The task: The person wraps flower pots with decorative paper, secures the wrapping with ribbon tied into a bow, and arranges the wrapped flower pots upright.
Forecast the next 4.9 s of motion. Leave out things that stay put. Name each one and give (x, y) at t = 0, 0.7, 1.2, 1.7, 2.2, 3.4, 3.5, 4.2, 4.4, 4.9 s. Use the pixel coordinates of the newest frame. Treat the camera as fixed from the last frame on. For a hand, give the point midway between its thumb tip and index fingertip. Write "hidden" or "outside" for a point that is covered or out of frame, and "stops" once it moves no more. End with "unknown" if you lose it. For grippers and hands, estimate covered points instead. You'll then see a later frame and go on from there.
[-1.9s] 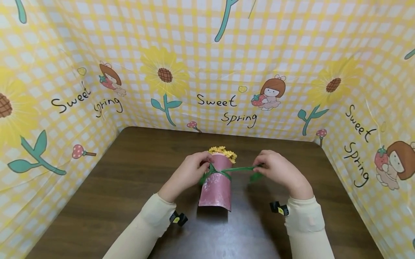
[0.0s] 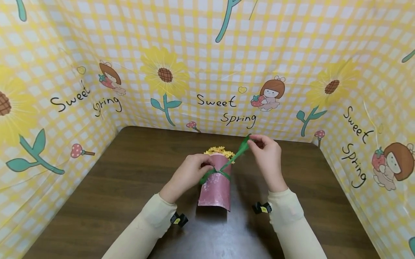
right hand: (241, 138) (240, 128) (225, 128) (227, 116) (213, 125) (211, 159) (212, 161) stops

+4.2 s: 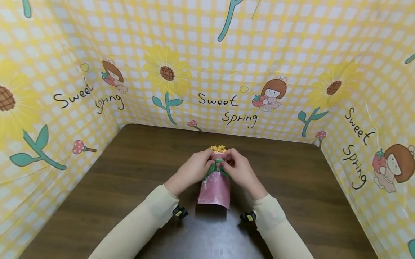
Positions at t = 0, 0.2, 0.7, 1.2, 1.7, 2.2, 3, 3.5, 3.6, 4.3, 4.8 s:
right hand: (216, 160) (216, 160) (213, 161) (213, 165) (212, 166) (211, 167) (210, 168) (210, 168) (211, 168) (209, 171) (210, 171)

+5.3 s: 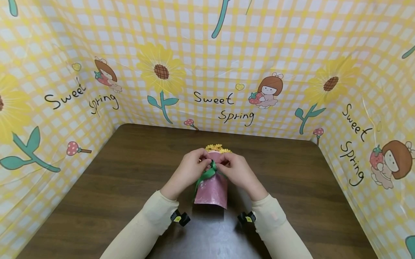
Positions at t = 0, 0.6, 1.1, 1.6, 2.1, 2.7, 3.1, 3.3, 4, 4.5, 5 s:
left hand: (204, 161) (203, 160) (203, 160) (203, 161) (207, 162) (204, 162) (202, 163) (200, 165) (199, 167) stops
right hand: (209, 165) (212, 161) (215, 158) (217, 157) (216, 156) (218, 158) (219, 159) (220, 160) (223, 161) stops

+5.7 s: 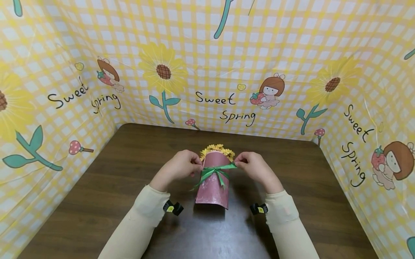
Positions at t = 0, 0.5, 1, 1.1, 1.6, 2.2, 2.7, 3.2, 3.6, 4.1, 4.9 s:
right hand: (228, 164) (229, 165) (230, 166) (231, 166) (231, 167) (232, 168) (232, 169) (234, 169) (235, 170) (235, 170) (232, 161)

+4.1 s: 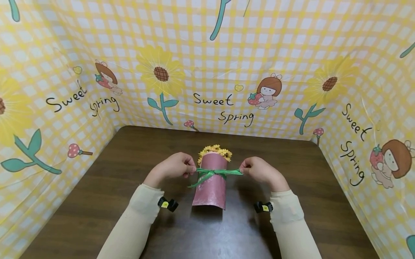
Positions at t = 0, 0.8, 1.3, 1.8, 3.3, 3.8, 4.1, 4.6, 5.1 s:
pink-wrapped pot of yellow flowers: (211, 178) (211, 178) (211, 178) (211, 178) (212, 179) (212, 179) (212, 178) (213, 172) (214, 163)
left hand: (188, 170) (192, 165) (194, 164) (194, 163) (197, 171) (197, 173) (198, 173) (200, 166) (201, 158)
right hand: (233, 171) (231, 162) (228, 160) (228, 160) (219, 176) (217, 177) (217, 178) (218, 172) (222, 165)

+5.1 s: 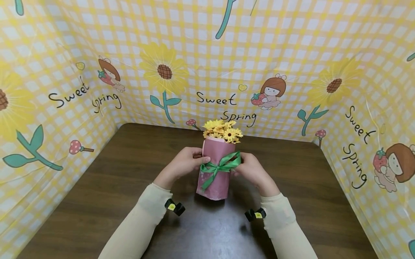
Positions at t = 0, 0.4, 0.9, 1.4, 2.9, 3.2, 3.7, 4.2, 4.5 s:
pink-wrapped pot of yellow flowers: (217, 163) (219, 157) (221, 153) (223, 152) (223, 156) (223, 156) (223, 158) (222, 160) (221, 161)
green ribbon: (219, 168) (219, 168) (220, 169) (221, 170) (221, 172) (221, 173) (220, 176) (218, 178) (218, 179)
right hand: (224, 164) (223, 161) (223, 156) (223, 158) (223, 157) (224, 159) (224, 161) (222, 164) (222, 164)

